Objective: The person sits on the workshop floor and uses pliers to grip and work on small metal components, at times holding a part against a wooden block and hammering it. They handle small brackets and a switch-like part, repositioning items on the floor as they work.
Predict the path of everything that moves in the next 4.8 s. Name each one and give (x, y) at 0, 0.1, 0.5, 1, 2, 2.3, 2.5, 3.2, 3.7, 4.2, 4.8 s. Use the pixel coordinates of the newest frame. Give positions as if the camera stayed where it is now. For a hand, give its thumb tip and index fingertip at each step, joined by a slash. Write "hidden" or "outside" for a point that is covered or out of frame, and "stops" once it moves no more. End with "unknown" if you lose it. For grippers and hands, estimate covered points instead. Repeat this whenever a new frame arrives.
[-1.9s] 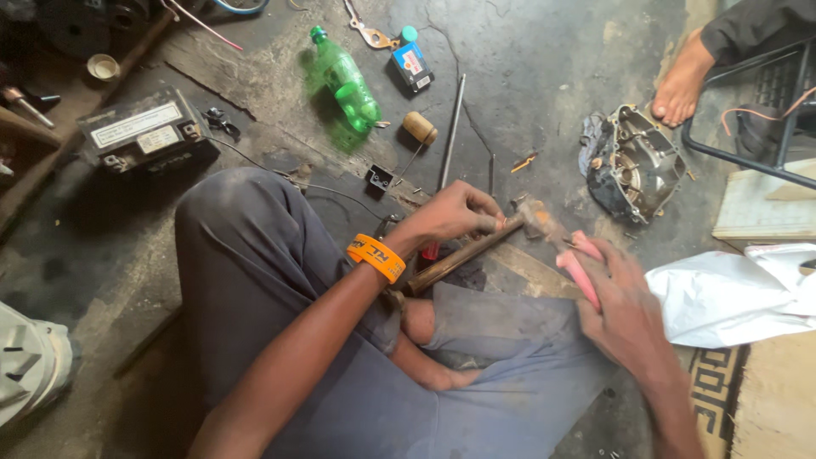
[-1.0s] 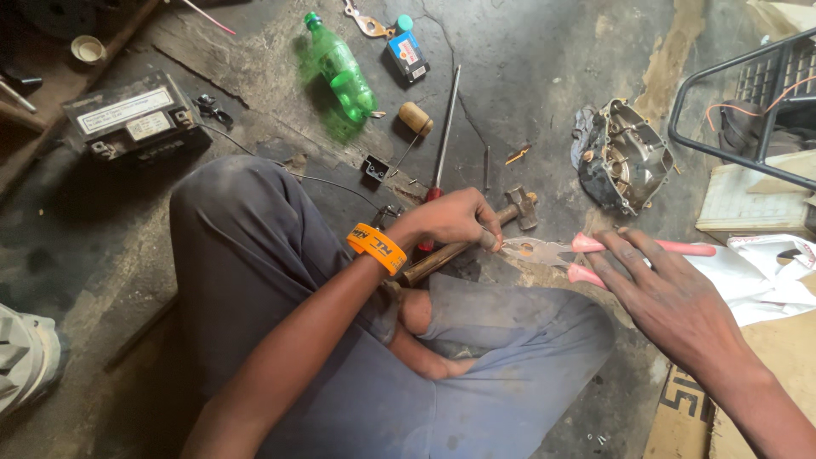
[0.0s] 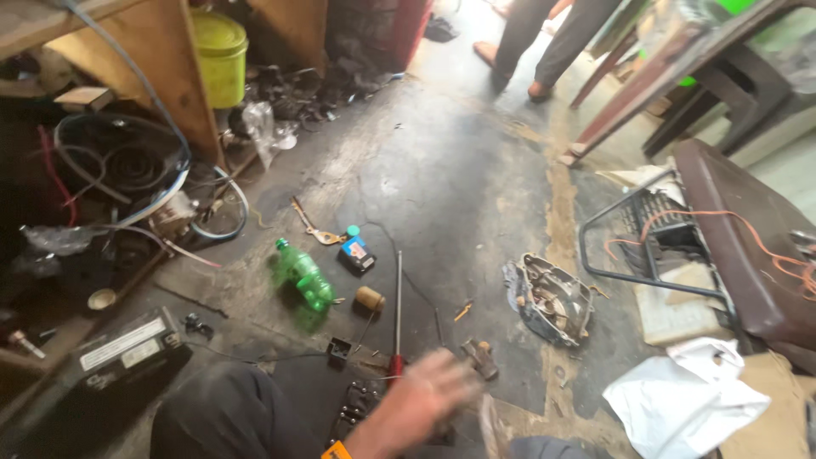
pink-handled pliers: (492, 433) (487, 429) (454, 375) (462, 388) stops
left hand: (463, 400)/(474, 383) (445, 370)/(447, 355) (407, 376)/(411, 367) (278, 359)/(250, 328) outside unknown
right hand: (474, 424)/(479, 407) (467, 422)/(475, 401) (460, 405)/(465, 380) (456, 391)/(458, 370) (532, 436)/(540, 410) unknown

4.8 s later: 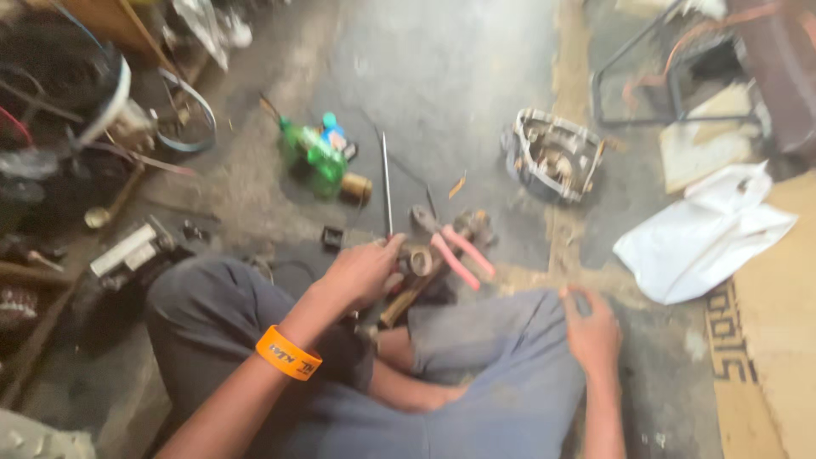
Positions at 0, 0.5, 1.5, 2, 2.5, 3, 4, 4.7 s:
roll of black electrical tape: (420, 263) (417, 250) (417, 250) (417, 250) (417, 250) (417, 250) (417, 250) (428, 220)
left hand: (393, 280)/(395, 241) (476, 380)/(515, 331) (468, 356)/(467, 351) (496, 277)/(492, 275) (487, 331)/(482, 323) (399, 270)/(396, 267) (384, 232)/(382, 230) (413, 228)/(419, 212)
right hand: (564, 292)/(574, 287) (542, 318)/(600, 303) (505, 406)/(537, 378) (517, 177)/(439, 158) (475, 258)/(442, 278) (472, 230)/(469, 244) (424, 260)/(429, 232) (430, 226)/(432, 210)

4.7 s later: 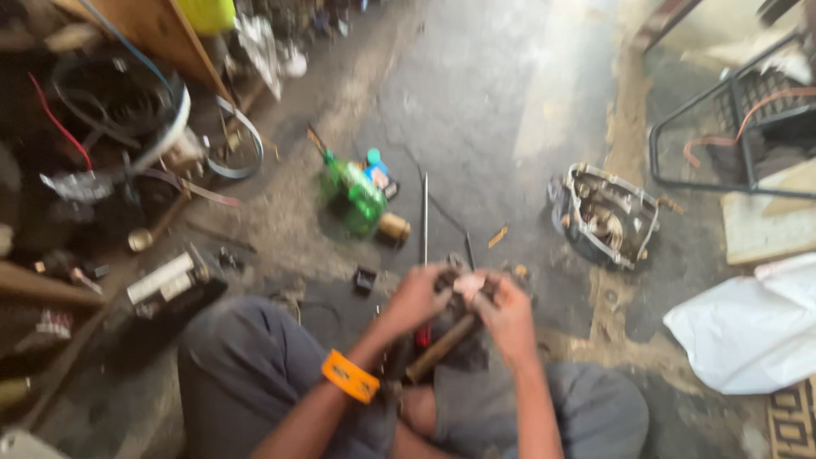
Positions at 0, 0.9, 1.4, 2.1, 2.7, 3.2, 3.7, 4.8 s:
roll of black electrical tape: (467, 284) (471, 285) (474, 293) (460, 293) (458, 293) (459, 291) (457, 296) (450, 303)
left hand: (450, 289)/(457, 272) (471, 281)/(469, 282) (469, 276)/(468, 290) (466, 258)/(465, 289) (464, 258)/(456, 286) (464, 256)/(461, 283) (460, 257)/(453, 294) (459, 270)/(443, 299)
right hand: (469, 291)/(472, 272) (483, 300)/(480, 275) (489, 297)/(482, 278) (466, 310)/(472, 297) (462, 311)/(469, 306) (467, 309)/(471, 295) (464, 309)/(467, 304) (462, 300)/(470, 302)

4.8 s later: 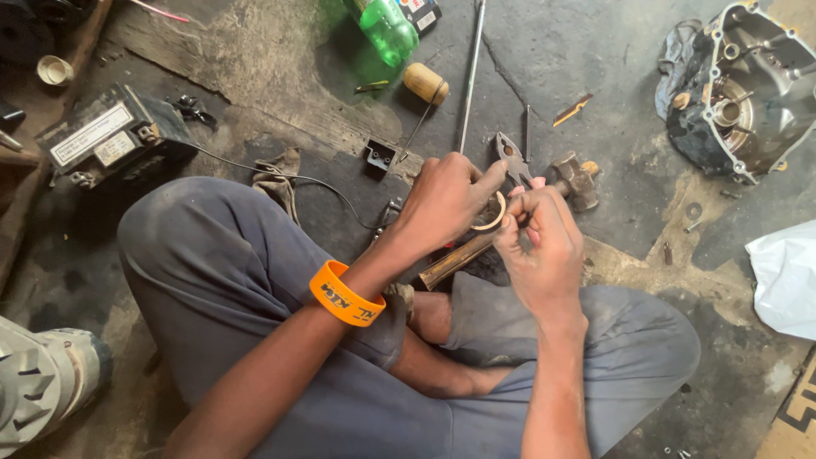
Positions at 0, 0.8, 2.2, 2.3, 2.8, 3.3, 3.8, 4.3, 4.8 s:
roll of black electrical tape: (487, 212) (499, 205) (520, 191) (522, 193) (504, 159) (485, 174) (492, 277) (505, 293) (525, 270)
strip of black tape: hidden hidden hidden hidden (519, 216) (510, 235) (517, 260) (523, 286) (534, 276)
left hand: (506, 164)/(474, 198) (526, 161)/(512, 169) (507, 174)/(515, 160) (510, 177)/(517, 159) (505, 151)/(514, 172) (498, 161)/(507, 168) (499, 245)/(510, 232) (502, 264)/(527, 247) (517, 267)/(539, 240)
right hand: (504, 211)/(515, 214) (528, 211)/(506, 223) (513, 228)/(501, 220) (509, 226)/(495, 229) (537, 239)/(510, 252) (520, 258)/(506, 272) (590, 309)/(555, 216) (485, 274)/(501, 244) (507, 256)/(499, 246)

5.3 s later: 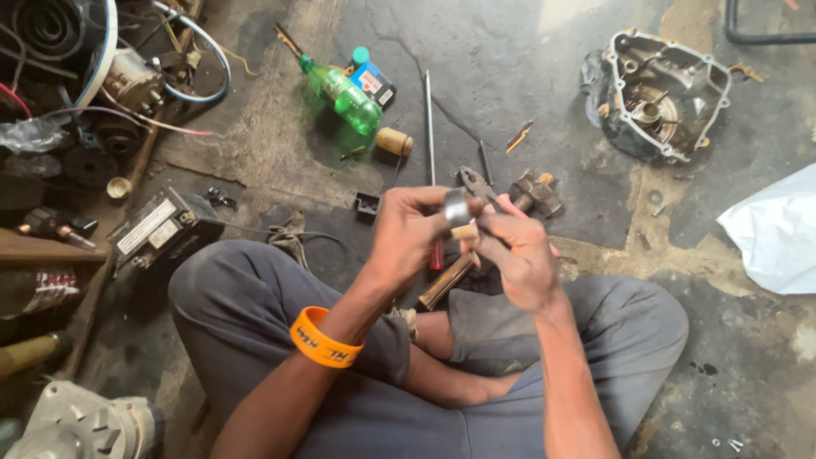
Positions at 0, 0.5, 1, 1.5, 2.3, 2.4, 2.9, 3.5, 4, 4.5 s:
roll of black electrical tape: (460, 215) (401, 167) (432, 165) stops
strip of black tape: (497, 247) (495, 239) (493, 232) (483, 225) (476, 217) (475, 216) (472, 212) (468, 210) stops
left hand: (469, 216)/(478, 216) (402, 171)/(399, 157) (460, 214)/(455, 198) (471, 229)/(468, 228) (468, 197)/(462, 193) (469, 200)/(468, 198) (453, 194)/(456, 187) (455, 197)/(464, 189) (460, 206)/(465, 186) (463, 211)/(467, 196)
right hand: (476, 238)/(471, 253) (426, 273)/(421, 277) (496, 214)/(487, 213) (493, 213)/(487, 215) (489, 211)/(481, 226) (477, 222)/(483, 199) (472, 218)/(475, 219) (467, 221)/(466, 212) (472, 212)/(488, 184) (474, 216)/(504, 170)

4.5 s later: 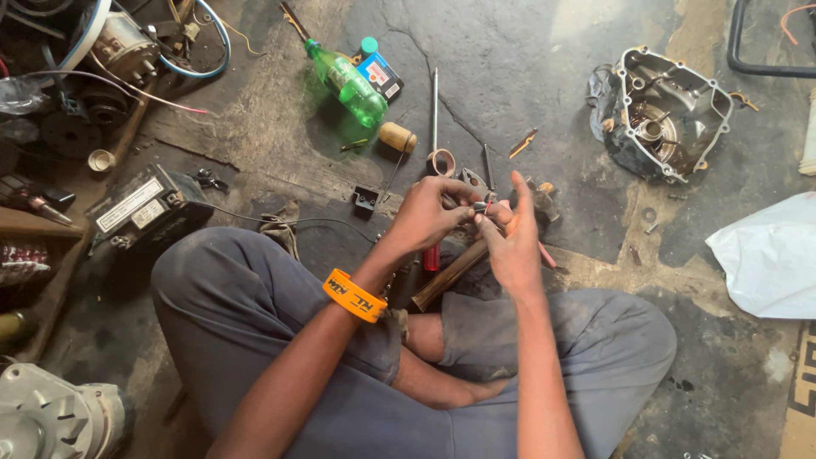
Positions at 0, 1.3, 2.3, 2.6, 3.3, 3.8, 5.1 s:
strip of black tape: (478, 208) (491, 221) (495, 231) (497, 235) (502, 245) (498, 243) (495, 241)
short thin wire lead: (468, 213) (482, 219) (484, 227) (485, 227) (490, 229) (491, 227) (489, 238)
left hand: (469, 212)/(474, 198) (481, 218)/(484, 217) (483, 220)/(489, 210) (488, 219)/(478, 196) (490, 232)/(484, 215) (488, 234)/(494, 220) (489, 248)/(487, 237)
right hand: (480, 219)/(512, 174) (493, 220)/(513, 190) (509, 226)/(519, 209) (500, 236)/(505, 210) (501, 224)/(494, 221) (500, 233)/(508, 218) (494, 246)/(503, 235)

